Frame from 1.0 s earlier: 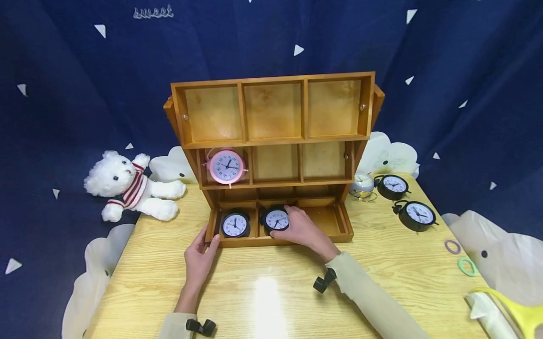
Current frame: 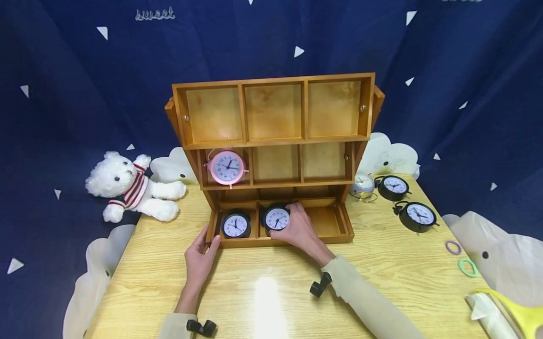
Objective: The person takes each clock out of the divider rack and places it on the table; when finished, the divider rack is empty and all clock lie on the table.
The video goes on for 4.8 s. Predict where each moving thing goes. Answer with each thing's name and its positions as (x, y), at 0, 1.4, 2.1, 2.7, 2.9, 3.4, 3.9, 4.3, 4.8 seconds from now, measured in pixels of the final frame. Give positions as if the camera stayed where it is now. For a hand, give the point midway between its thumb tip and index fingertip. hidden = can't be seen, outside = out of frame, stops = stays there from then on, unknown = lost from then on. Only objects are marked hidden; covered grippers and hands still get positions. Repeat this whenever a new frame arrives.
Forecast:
black twin-bell alarm clock: (277, 218) (332, 218) (384, 218) stops
right hand: (281, 220) (335, 220) (387, 220) (388, 219) (388, 218) (387, 216) (389, 215) (383, 209) (349, 218)

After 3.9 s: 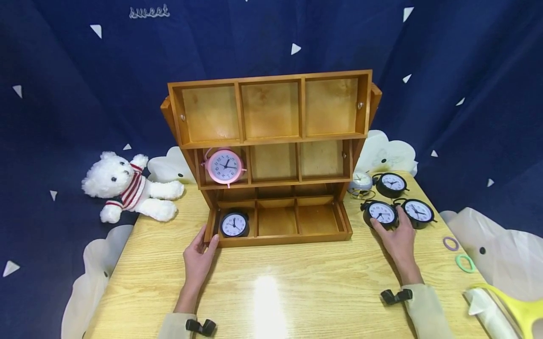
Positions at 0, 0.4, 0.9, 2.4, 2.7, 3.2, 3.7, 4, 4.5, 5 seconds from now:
pink alarm clock: (225, 167) (225, 167) (225, 167) (225, 167) (225, 167) (224, 167) (226, 166) (228, 166) (226, 169) (223, 178)
left hand: (214, 230) (214, 230) (214, 230) (209, 200) (213, 185) (227, 173) (229, 168) (232, 167) (230, 170) (227, 180)
right hand: (387, 212) (381, 207) (347, 216) (344, 221) stops

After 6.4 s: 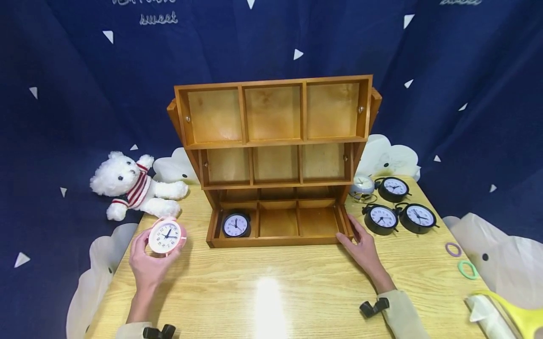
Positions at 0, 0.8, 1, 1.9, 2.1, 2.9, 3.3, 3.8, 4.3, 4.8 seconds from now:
pink alarm clock: (165, 236) (158, 237) (154, 238) (151, 242) stops
left hand: (170, 237) (163, 239) (159, 240) (156, 242) (155, 243) (150, 237) (161, 228) (196, 222) (221, 221) (233, 222)

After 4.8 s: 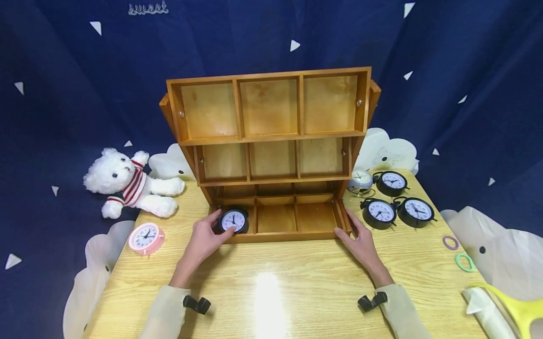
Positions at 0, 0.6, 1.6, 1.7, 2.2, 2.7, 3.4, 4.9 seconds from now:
small black alarm clock: (233, 220) (236, 220) (237, 219) (238, 218) (233, 215) (217, 216) (179, 226) (185, 226)
left hand: (230, 219) (237, 219) (242, 222) (242, 221) (236, 217) (222, 218) (183, 226) (189, 227)

